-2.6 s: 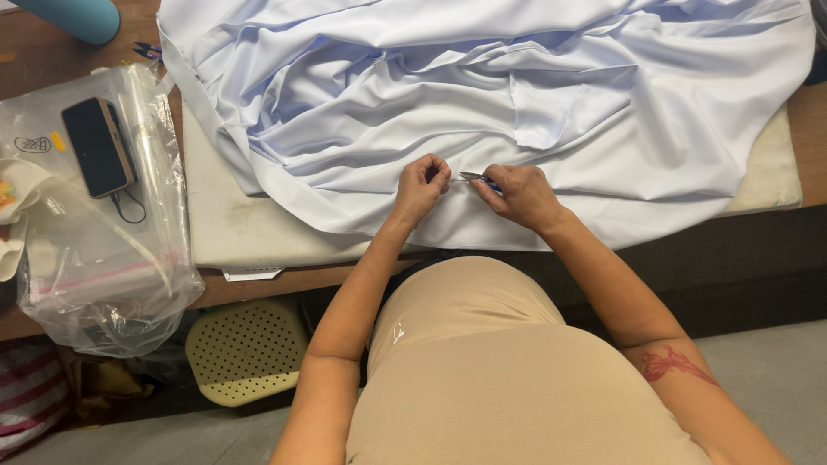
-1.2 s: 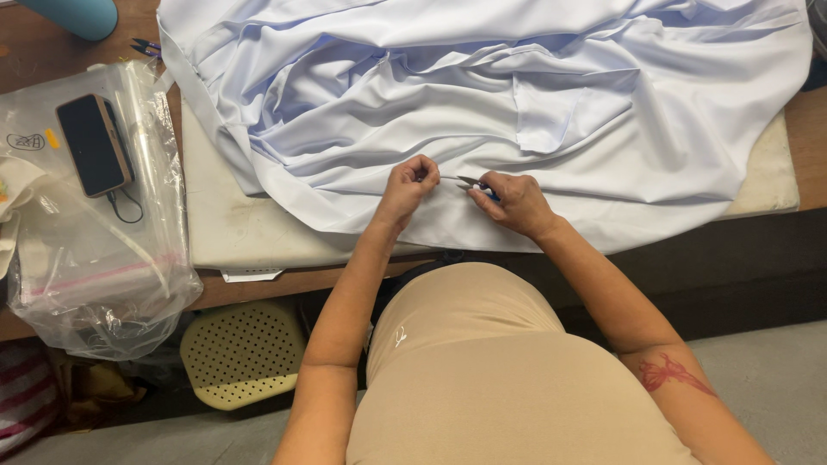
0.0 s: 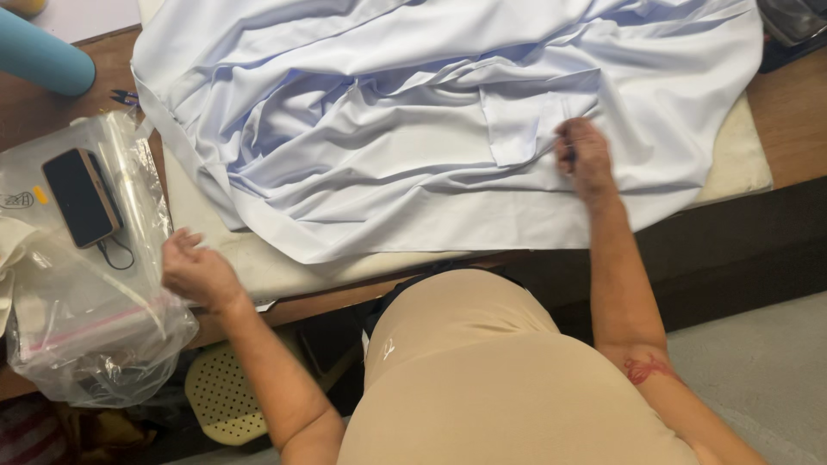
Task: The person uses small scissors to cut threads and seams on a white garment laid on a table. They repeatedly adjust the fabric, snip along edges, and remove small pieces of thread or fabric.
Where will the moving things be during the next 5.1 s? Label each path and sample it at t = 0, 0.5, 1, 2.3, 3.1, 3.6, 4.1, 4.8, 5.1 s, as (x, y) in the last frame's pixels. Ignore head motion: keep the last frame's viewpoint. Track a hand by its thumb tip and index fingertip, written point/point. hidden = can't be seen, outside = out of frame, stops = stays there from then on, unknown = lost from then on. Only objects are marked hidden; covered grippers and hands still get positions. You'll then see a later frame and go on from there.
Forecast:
white garment: (433, 110) (438, 112) (386, 128) (379, 117) (340, 107) (359, 108) stops
small blue thread snips: (569, 146) (700, 167) (666, 145) (646, 193) (582, 143) (572, 182) (583, 187) (562, 179) (580, 166)
left hand: (180, 236)/(185, 223) (178, 238)/(175, 208) (190, 267)/(140, 246) (164, 258)/(129, 230) (442, 178)/(463, 169) (540, 161)/(538, 158) (542, 180)/(536, 177) (544, 162)/(539, 162) (507, 212)/(530, 201)
right hand: (578, 123)/(564, 136) (695, 168)/(705, 173) (650, 131)/(660, 139) (639, 205)/(645, 202) (566, 145)/(565, 143) (564, 174)/(572, 179) (576, 177)/(583, 184) (558, 178)/(567, 185) (558, 170)/(578, 171)

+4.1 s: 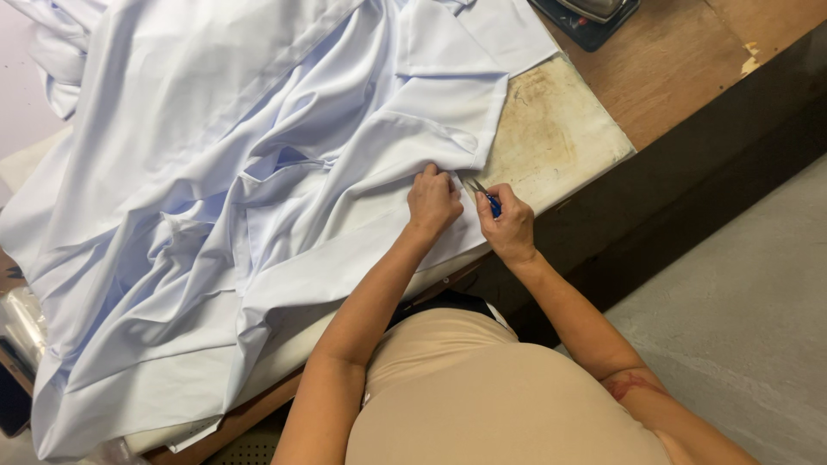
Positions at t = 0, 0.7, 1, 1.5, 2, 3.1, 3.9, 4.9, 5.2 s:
small blue thread snips: (488, 199) (469, 195) (483, 175) (475, 173) (460, 173) (482, 168) (463, 189) stops
left hand: (457, 195)/(450, 194) (450, 180)/(446, 181) (429, 241)/(446, 225) (446, 213)/(429, 170) (450, 197)/(441, 199) (447, 187)/(442, 183) (448, 186)/(445, 185) (452, 190)/(445, 194) (452, 192)/(444, 195)
right hand: (478, 192)/(488, 195) (464, 195)/(476, 199) (463, 186)/(484, 180) (463, 181)/(473, 174) (448, 183)/(452, 188) (468, 170)/(475, 170) (456, 189)/(467, 189) (463, 193)/(478, 200) (460, 193)/(477, 199)

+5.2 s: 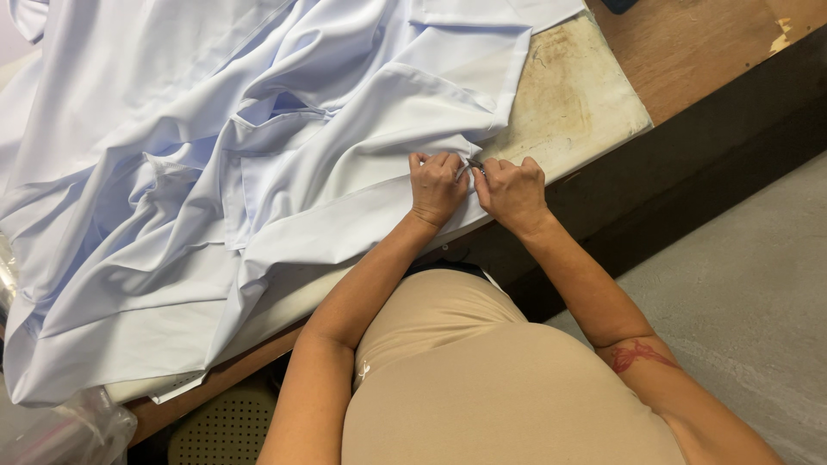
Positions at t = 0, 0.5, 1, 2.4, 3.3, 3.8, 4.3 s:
white garment: (248, 142) (247, 140) (245, 140) (261, 135) (264, 129) (238, 144) (268, 155)
small blue thread snips: (478, 167) (495, 158) (486, 141) (501, 133) (503, 153) (492, 153) (611, 122)
left hand: (465, 170)/(457, 172) (462, 167)/(457, 163) (468, 165)/(452, 148) (469, 147)/(470, 144) (468, 145)/(469, 143) (429, 168)/(435, 155) (242, 323)/(189, 297)
right hand: (475, 171)/(491, 178) (482, 155)/(494, 160) (469, 151)/(470, 148) (499, 134)/(504, 125) (491, 155)/(507, 158) (466, 165)/(494, 159) (610, 135)/(622, 120)

